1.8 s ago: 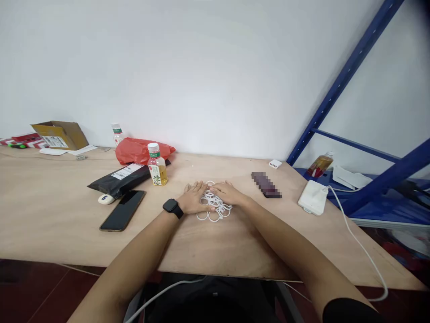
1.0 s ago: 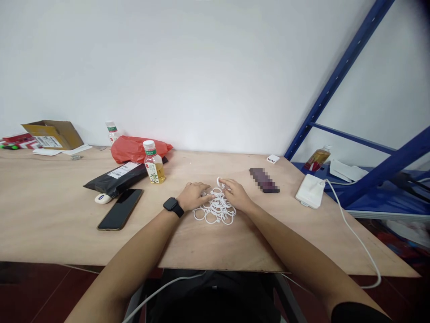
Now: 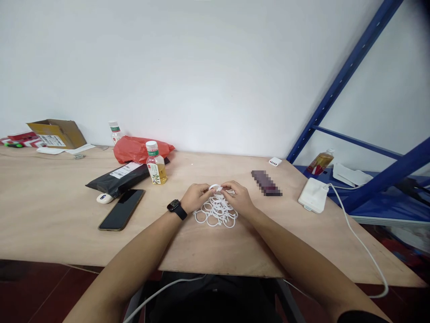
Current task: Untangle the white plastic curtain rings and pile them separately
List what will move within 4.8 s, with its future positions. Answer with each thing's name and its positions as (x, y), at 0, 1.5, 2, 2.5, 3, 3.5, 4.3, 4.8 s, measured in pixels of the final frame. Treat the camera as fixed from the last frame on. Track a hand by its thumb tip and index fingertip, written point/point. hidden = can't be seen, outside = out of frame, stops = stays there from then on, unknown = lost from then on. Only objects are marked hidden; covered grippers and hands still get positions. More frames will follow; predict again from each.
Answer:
white plastic curtain ring: (216, 188) (218, 188) (214, 174) (217, 173) stops
white plastic curtain ring: hidden hidden (227, 189) (229, 189) (226, 186) (216, 187) (217, 187) (216, 182)
left hand: (216, 190)/(213, 197) (217, 190)/(216, 192) (211, 188)/(213, 187) (214, 192)/(214, 191) (218, 194)/(218, 189) (218, 191)/(218, 189) (218, 190)/(217, 191) (215, 186)/(213, 186)
right hand: (223, 190)/(220, 187) (221, 191)/(218, 192) (221, 178)/(218, 177) (236, 188)/(231, 186) (229, 190)/(228, 189) (220, 192)/(219, 190) (221, 192)/(218, 191) (217, 194)/(214, 186)

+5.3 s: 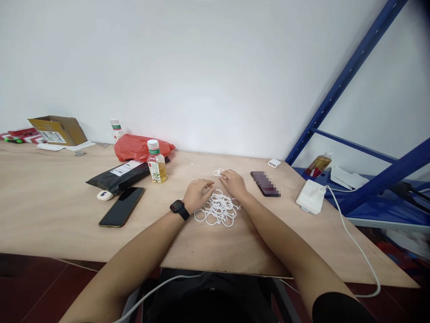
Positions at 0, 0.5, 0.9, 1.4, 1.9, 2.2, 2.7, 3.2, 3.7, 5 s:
white plastic curtain ring: hidden (219, 192) (219, 187) (216, 184) (214, 188) (217, 186) (223, 177) stops
left hand: (214, 189)/(215, 185) (219, 198)/(219, 194) (219, 199)/(214, 200) (211, 183)/(214, 180) (215, 188)/(215, 189) (214, 185)/(215, 186) (214, 192)/(213, 190) (217, 201)/(217, 202) (215, 193)/(215, 192) (215, 188)/(216, 187)
right hand: (220, 178)/(218, 175) (224, 197)/(219, 197) (225, 191)/(222, 192) (220, 190)/(217, 190) (217, 189)/(214, 188) (215, 192)/(214, 182) (224, 186)/(223, 179) (219, 195)/(215, 196) (218, 195)/(215, 192) (220, 187)/(216, 187)

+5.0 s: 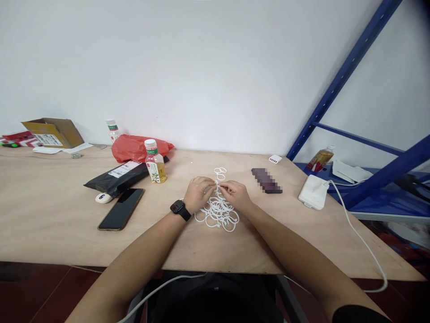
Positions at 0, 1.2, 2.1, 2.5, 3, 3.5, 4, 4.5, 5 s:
white plastic curtain ring: (218, 188) (230, 180) hidden hidden hidden hidden hidden hidden hidden
white plastic curtain ring: hidden (217, 191) (226, 179) (227, 175) (227, 175) (227, 175) hidden hidden hidden
white plastic curtain ring: hidden hidden (225, 196) (224, 190) (219, 187) (219, 188) (229, 180) hidden hidden
white plastic curtain ring: hidden hidden hidden hidden hidden hidden (237, 201) (222, 186) (218, 188)
left hand: (216, 187)/(217, 185) (215, 191)/(216, 192) (218, 196)/(217, 194) (217, 194)/(216, 191) (217, 189)/(216, 190) (216, 188)/(216, 189) (215, 190)/(215, 190) (218, 191)/(218, 187) (218, 189)/(220, 189)
right hand: (221, 186)/(217, 185) (218, 188)/(215, 189) (222, 184)/(222, 181) (220, 190)/(219, 190) (218, 188)/(217, 187) (219, 186)/(217, 186) (238, 193)/(230, 194) (225, 189)/(224, 190) (220, 189)/(217, 186)

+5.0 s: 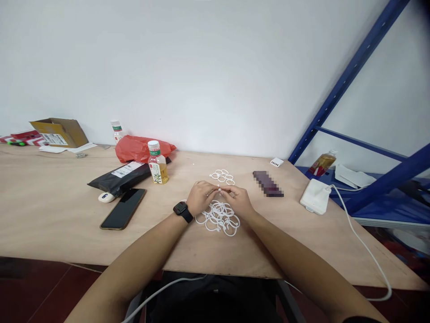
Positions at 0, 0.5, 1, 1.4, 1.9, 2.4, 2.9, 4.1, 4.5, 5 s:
white plastic curtain ring: (219, 190) (219, 190) (225, 182) (230, 183) hidden hidden hidden hidden hidden hidden
white plastic curtain ring: hidden hidden (204, 199) (208, 199) (216, 188) (217, 190) (218, 189) hidden hidden hidden
white plastic curtain ring: hidden hidden hidden hidden hidden hidden hidden (204, 198) (209, 188) (215, 191)
left hand: (219, 192)/(221, 191) (219, 190)/(220, 191) (205, 187)/(208, 187) (207, 197)/(209, 198) (214, 190)/(215, 191) (217, 191)/(218, 190) (218, 189)/(217, 190) (201, 194)/(202, 196) (206, 187)/(207, 189) (213, 189)/(215, 189)

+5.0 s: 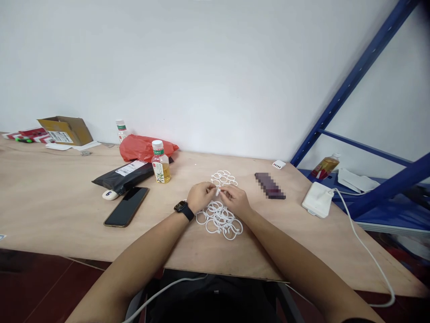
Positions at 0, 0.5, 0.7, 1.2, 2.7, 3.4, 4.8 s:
white plastic curtain ring: (218, 191) (219, 192) (227, 186) hidden hidden hidden hidden
white plastic curtain ring: hidden hidden (194, 206) (205, 199) (217, 196) (217, 193) (218, 192)
left hand: (215, 189)/(217, 189) (221, 190)/(221, 192) (209, 188)/(210, 188) (202, 195)/(202, 198) (216, 195)/(220, 194) (215, 194)/(215, 195) (220, 190)/(219, 192)
right hand: (221, 191)/(217, 189) (222, 192)/(217, 190) (230, 185)/(224, 181) (224, 192)/(220, 189) (221, 193)/(217, 193) (220, 194)/(216, 192) (222, 191)/(219, 191)

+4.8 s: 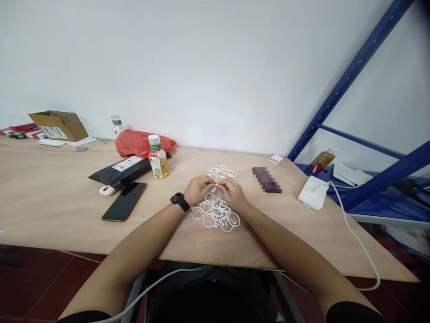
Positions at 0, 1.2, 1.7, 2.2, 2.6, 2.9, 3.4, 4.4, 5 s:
white plastic curtain ring: hidden (206, 191) (208, 188) (218, 184) (219, 181) hidden hidden hidden hidden
white plastic curtain ring: hidden hidden hidden (217, 195) (217, 195) (217, 195) (215, 186) (218, 184) (217, 181)
left hand: (217, 184)/(217, 187) (204, 187)/(208, 188) (207, 184)/(210, 184) (216, 186)/(216, 185) (216, 182)/(216, 182) (214, 199)/(211, 194) (216, 186)/(216, 186) (218, 184)/(217, 186) (207, 201)/(208, 200)
right hand: (220, 185)/(216, 186) (217, 195)/(214, 194) (214, 195)/(215, 194) (219, 185)/(216, 184) (221, 182)/(218, 181) (224, 185)/(219, 181) (216, 188)/(214, 184) (220, 186)/(216, 178) (223, 184)/(220, 179)

